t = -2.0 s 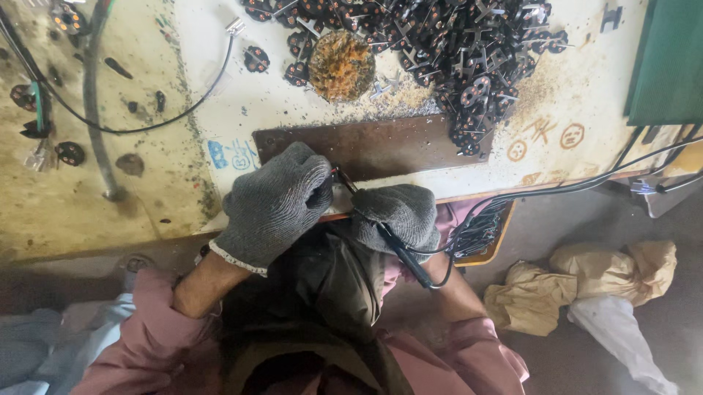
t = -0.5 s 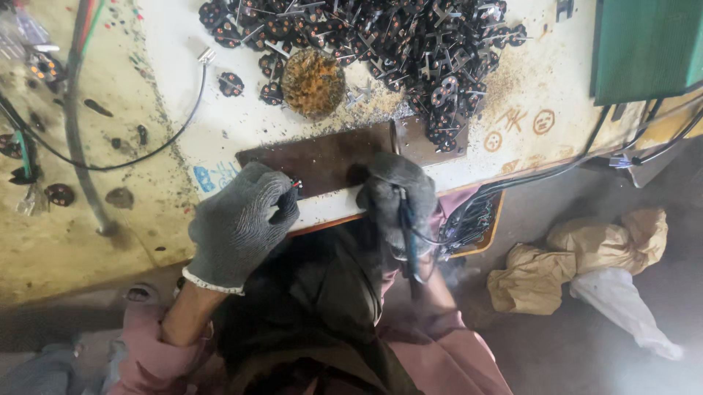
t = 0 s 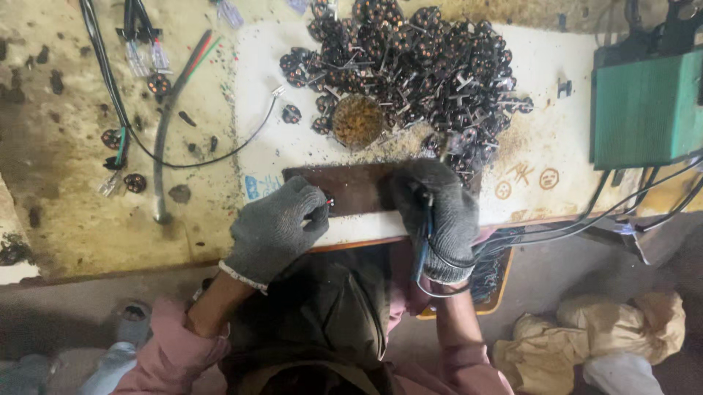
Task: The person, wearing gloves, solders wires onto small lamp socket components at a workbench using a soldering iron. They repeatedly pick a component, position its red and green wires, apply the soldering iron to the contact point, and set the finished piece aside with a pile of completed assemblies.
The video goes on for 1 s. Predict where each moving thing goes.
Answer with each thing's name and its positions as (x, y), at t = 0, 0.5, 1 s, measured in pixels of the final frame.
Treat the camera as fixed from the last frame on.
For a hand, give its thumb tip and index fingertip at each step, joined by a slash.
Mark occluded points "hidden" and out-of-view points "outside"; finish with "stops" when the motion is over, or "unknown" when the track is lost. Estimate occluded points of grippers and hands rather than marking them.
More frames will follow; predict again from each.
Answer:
soldering iron with blue handle: (425, 225) (379, 246) (430, 274)
right hand: (395, 175)/(410, 158) (377, 219)/(371, 201) (403, 238)/(406, 225)

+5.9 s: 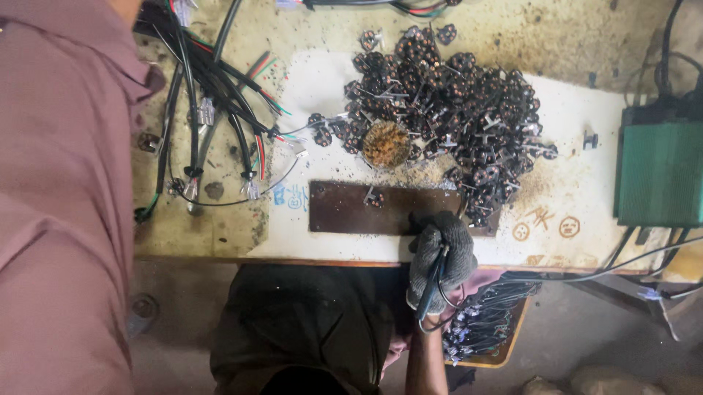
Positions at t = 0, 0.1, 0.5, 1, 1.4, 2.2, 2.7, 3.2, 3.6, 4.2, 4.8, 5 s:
soldering iron with blue handle: (438, 267) (438, 266) (437, 261) (435, 262) (438, 261) (400, 306) (430, 305) (380, 317) (452, 314) (413, 282) (403, 293) (403, 294)
black cable with red and green wires: hidden hidden hidden hidden (78, 48) (302, 214) (341, 193) (279, 202) (349, 277) (318, 249) (335, 267) (334, 264)
right hand: (431, 229)/(437, 219) (430, 225)/(435, 215) (429, 224)/(437, 211) (430, 218)/(438, 205) (432, 220)/(444, 206) (381, 262)/(388, 247) (385, 264)/(424, 239) (365, 271)/(372, 253) (446, 286)/(424, 272) (390, 242)/(388, 238) (356, 275)/(365, 258) (358, 275)/(377, 254)

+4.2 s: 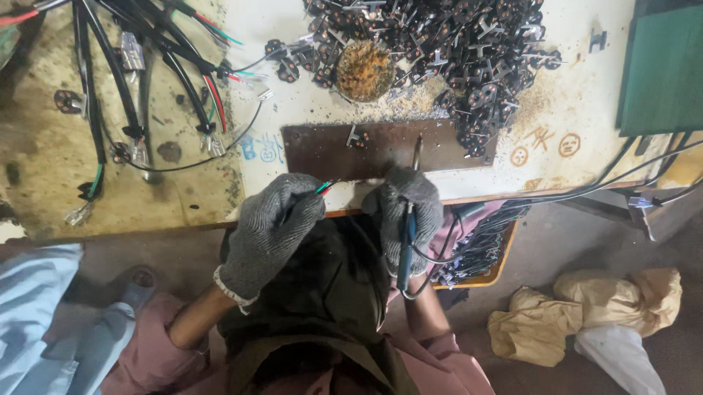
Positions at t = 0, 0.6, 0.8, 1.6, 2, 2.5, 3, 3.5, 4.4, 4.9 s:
soldering iron with blue handle: (409, 219) (399, 233) (400, 234) (396, 246) (399, 238) (406, 237) (390, 196) (363, 190) (409, 234) (427, 252)
black cable with red and green wires: (302, 199) (324, 216) (322, 212) (335, 233) (327, 226) (317, 216) (324, 112) (287, 161) (313, 168) (315, 170)
left hand: (317, 204)/(314, 197) (328, 220)/(325, 211) (324, 215)/(331, 211) (329, 231)/(337, 237) (327, 237)/(327, 223) (330, 219)/(321, 209) (343, 101)/(335, 92) (303, 159)/(295, 151) (319, 170)/(315, 163) (319, 170)/(314, 166)
right hand: (380, 181)/(378, 177) (347, 221)/(355, 202) (350, 220)/(368, 196) (356, 235)/(367, 210) (349, 229)/(363, 199) (368, 213)/(385, 195) (354, 169)/(382, 148) (324, 166)/(351, 134) (383, 216)/(387, 203) (401, 234)/(401, 220)

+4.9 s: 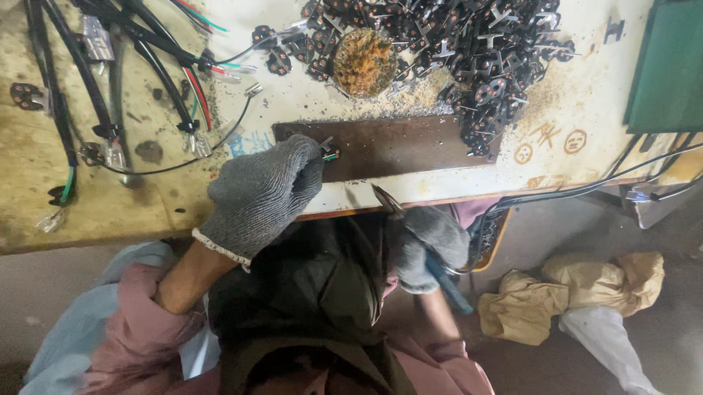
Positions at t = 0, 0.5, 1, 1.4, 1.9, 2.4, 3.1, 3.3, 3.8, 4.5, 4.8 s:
soldering iron with blue handle: (426, 250) (382, 229) (383, 229) (382, 228) (383, 232) (387, 231) (379, 226) (379, 230) (379, 230) (439, 258) (419, 208)
small black lamp socket with metal bracket: (328, 149) (328, 149) (330, 148) (333, 148) (332, 145) (334, 144) (335, 145) (333, 141) (333, 143) (366, 171) (371, 164)
black cable with red and green wires: (311, 167) (310, 168) (322, 183) (319, 181) (319, 184) (319, 183) (317, 181) (316, 183) (316, 183) (334, 184) (336, 185)
left hand: (316, 167)/(309, 162) (316, 170)/(308, 169) (322, 181)/(321, 159) (324, 177)/(324, 155) (324, 185)/(325, 158) (324, 187)/(325, 158) (322, 175)/(322, 158) (323, 178)/(322, 158) (321, 180)/(320, 163) (341, 178)/(336, 176) (343, 179)/(337, 179)
right hand: (400, 232)/(401, 216) (359, 202)/(357, 197) (360, 207)/(358, 195) (357, 205)/(355, 192) (356, 206)/(355, 194) (355, 208)/(355, 194) (351, 208)/(351, 192) (352, 213)/(352, 197) (356, 215)/(355, 198) (406, 200)/(410, 192) (386, 191)/(396, 171)

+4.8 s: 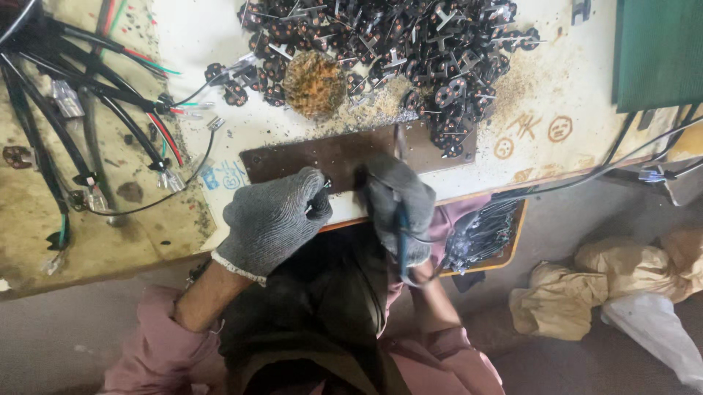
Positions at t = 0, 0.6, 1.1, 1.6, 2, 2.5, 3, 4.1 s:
soldering iron with blue handle: (402, 214) (371, 228) (371, 228) (379, 216) (375, 213) (382, 215) (387, 221) (393, 225)
small black lamp socket with metal bracket: (325, 181) (291, 175) (294, 169) (317, 179) (307, 175) (304, 179) (306, 182) (281, 169)
black cable with red and green wires: (313, 201) (278, 193) (286, 206) (306, 196) (296, 196) (291, 202) (294, 205) (282, 205)
left hand: (320, 194)/(313, 194) (275, 192)/(282, 187) (297, 215)/(273, 182) (303, 204)/(306, 200) (298, 206)/(297, 192) (297, 215)/(295, 200) (298, 220)/(293, 204) (291, 217)/(285, 205)
right hand: (368, 200)/(375, 180) (326, 216)/(341, 189) (319, 215)/(333, 199) (346, 206)/(358, 181) (335, 201)/(356, 178) (332, 211)/(363, 175) (330, 208)/(345, 190) (341, 204)/(356, 186)

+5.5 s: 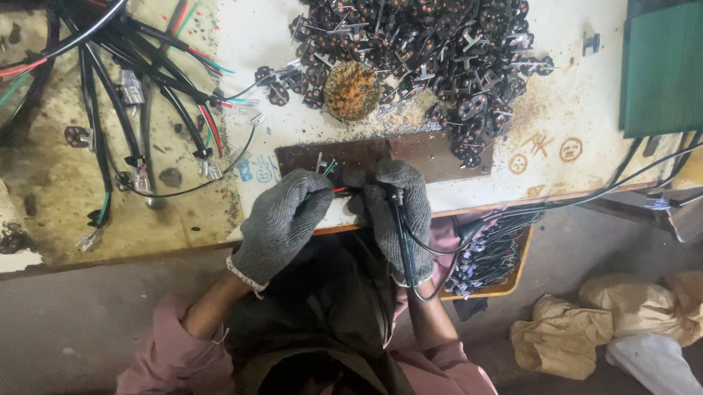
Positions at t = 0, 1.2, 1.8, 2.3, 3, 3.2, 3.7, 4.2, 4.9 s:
soldering iron with blue handle: (400, 219) (414, 223) (387, 222) (386, 220) (410, 226) (407, 248) (395, 250) (401, 243) (403, 241)
small black lamp socket with metal bracket: (326, 166) (294, 97) (346, 187) stops
black cable with red and green wires: (317, 192) (306, 150) (336, 197) (337, 198) (331, 196) (333, 195) (333, 200) stops
left hand: (328, 199)/(325, 187) (326, 149)/(317, 138) (331, 204)/(332, 192) (341, 203)/(341, 190) (338, 197)/(338, 179) (338, 196)/(338, 181) (341, 200)/(339, 186) (342, 193)/(337, 186) (341, 200)/(339, 186)
right hand: (367, 193)/(373, 173) (388, 194)/(389, 180) (352, 200)/(361, 179) (346, 200)/(361, 173) (381, 213)/(390, 182) (377, 215)/(378, 209) (369, 234)/(370, 224) (369, 223)/(373, 213) (367, 227)/(370, 213)

